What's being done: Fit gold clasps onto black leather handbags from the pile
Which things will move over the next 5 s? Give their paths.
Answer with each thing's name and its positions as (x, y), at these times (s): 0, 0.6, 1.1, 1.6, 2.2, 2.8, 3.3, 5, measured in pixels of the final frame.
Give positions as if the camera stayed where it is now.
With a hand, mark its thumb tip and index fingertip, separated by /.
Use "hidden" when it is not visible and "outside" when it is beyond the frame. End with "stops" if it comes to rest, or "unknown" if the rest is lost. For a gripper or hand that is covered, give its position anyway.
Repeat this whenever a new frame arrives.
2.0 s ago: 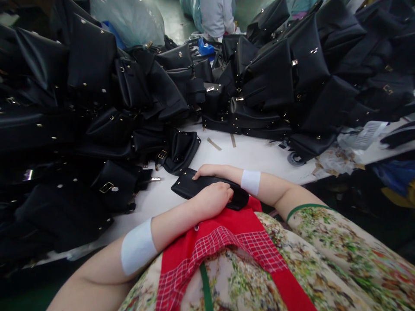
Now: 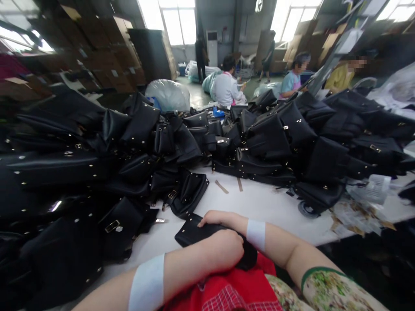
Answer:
small black leather handbag with gold clasp: (211, 236) (211, 238) (216, 236) (226, 219) (233, 206) (224, 203) (212, 209) (215, 193)
left hand: (237, 254)/(235, 260) (240, 262)/(236, 259) (232, 248)/(233, 249) (213, 224)/(206, 226) (175, 216)/(179, 215) (188, 212)/(193, 211) (214, 209)/(215, 205) unknown

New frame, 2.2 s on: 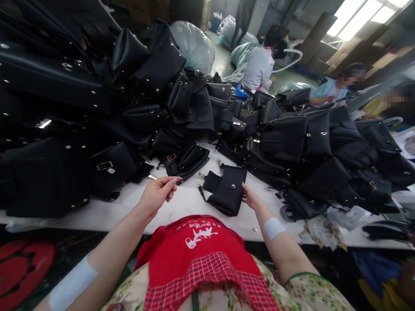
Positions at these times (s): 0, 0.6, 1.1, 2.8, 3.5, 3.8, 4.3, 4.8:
small black leather handbag with gold clasp: (226, 189) (220, 183) (215, 185) (219, 172) (212, 187) (207, 193) stops
left hand: (179, 180)/(181, 180) (192, 180)/(195, 181) (219, 186)/(220, 183) unknown
right hand: (242, 183)/(236, 189) (228, 187)/(230, 196) (226, 190)/(229, 202) (196, 166)/(195, 171) (209, 203)/(201, 196) (202, 211)/(195, 201) (201, 215)/(196, 193) (200, 214)/(194, 195)

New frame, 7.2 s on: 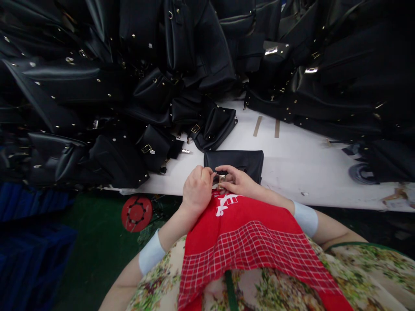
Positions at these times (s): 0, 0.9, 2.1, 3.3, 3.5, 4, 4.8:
left hand: (212, 174)/(210, 175) (224, 176)/(224, 176) (225, 177)/(231, 179) (211, 169)/(217, 167) (217, 176)/(222, 175) (227, 181)/(230, 183) (228, 180)/(227, 180)
right hand: (221, 186)/(216, 171) (226, 189)/(217, 168) (226, 188)/(219, 165) (227, 184)/(218, 175) (227, 184)/(219, 168) (229, 185)/(222, 164) (229, 187)/(222, 164)

